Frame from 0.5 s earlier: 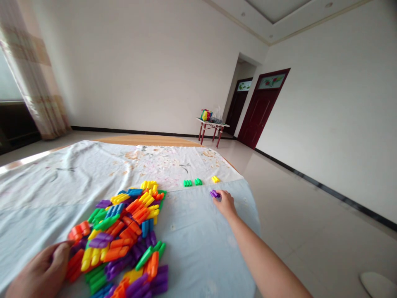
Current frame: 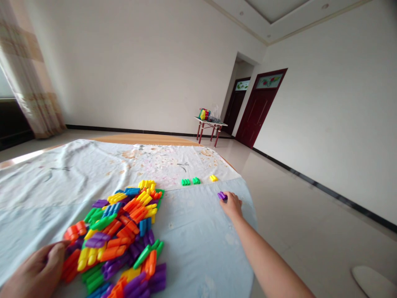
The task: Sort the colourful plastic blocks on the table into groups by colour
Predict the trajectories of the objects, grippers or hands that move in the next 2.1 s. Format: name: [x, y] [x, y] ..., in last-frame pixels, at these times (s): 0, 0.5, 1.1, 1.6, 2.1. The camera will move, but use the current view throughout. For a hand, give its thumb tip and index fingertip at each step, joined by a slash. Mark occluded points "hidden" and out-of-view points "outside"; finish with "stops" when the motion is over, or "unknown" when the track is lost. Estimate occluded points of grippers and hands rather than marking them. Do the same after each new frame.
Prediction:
right hand: [223, 199]/[224, 194] [216, 196]/[217, 188] [150, 242]/[152, 233] [163, 233]/[160, 223] [166, 241]/[168, 232]

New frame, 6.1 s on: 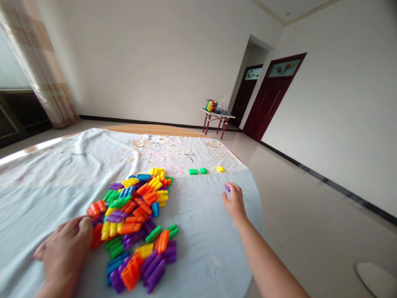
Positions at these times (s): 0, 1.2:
green plastic block: [172, 231] [176, 213]
right hand: [225, 192]/[224, 184] [182, 213]/[178, 204]

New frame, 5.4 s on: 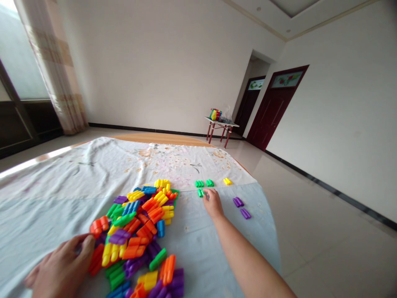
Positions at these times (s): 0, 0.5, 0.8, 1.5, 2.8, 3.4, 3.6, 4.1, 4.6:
orange plastic block: [135, 248] [135, 248] [135, 248] [135, 248] [135, 248] [192, 226] [193, 225] [199, 221] [213, 216]
right hand: [206, 196]/[202, 191] [202, 197]/[200, 191] [205, 197]/[202, 194] [207, 203]/[203, 201] [135, 262]/[132, 250] [193, 217]/[187, 220] [194, 213]/[192, 208] [200, 229]/[194, 217] [216, 222]/[207, 212]

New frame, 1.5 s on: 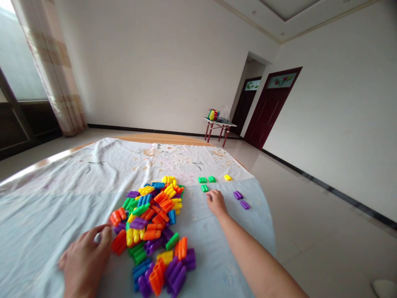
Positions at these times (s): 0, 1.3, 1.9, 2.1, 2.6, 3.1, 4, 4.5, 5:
orange plastic block: [153, 232] [152, 232] [198, 216] [199, 215] [205, 211] [216, 207] stops
orange plastic block: [181, 248] [181, 248] [181, 248] [181, 248] [181, 248] [181, 248] [181, 248] [182, 247] [190, 226]
right hand: [210, 197]/[206, 195] [155, 243]/[151, 233] [199, 208]/[194, 210] [200, 205]/[197, 201] [206, 218]/[200, 208] [219, 212]/[211, 204] [215, 207]/[211, 199] [187, 252]/[181, 246] [196, 226]/[190, 218]

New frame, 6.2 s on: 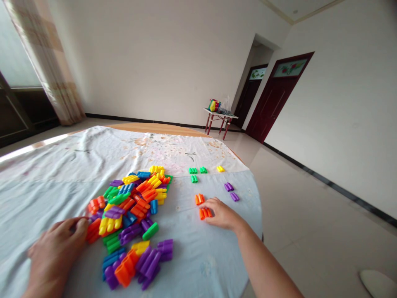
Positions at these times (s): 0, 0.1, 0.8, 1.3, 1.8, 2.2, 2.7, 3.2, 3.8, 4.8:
green plastic block: [150, 231] [150, 231] [150, 231] [150, 231] [150, 231] [158, 221] [168, 221] [189, 189] [201, 179] [200, 179]
right hand: [208, 219]/[198, 208] [207, 217]/[197, 207] [207, 204]/[199, 196] [201, 209]/[195, 199] [165, 229]/[157, 220] [164, 224]/[161, 220] [169, 230]/[167, 218] [192, 198]/[188, 187] [202, 183]/[200, 177] [203, 182]/[201, 177]

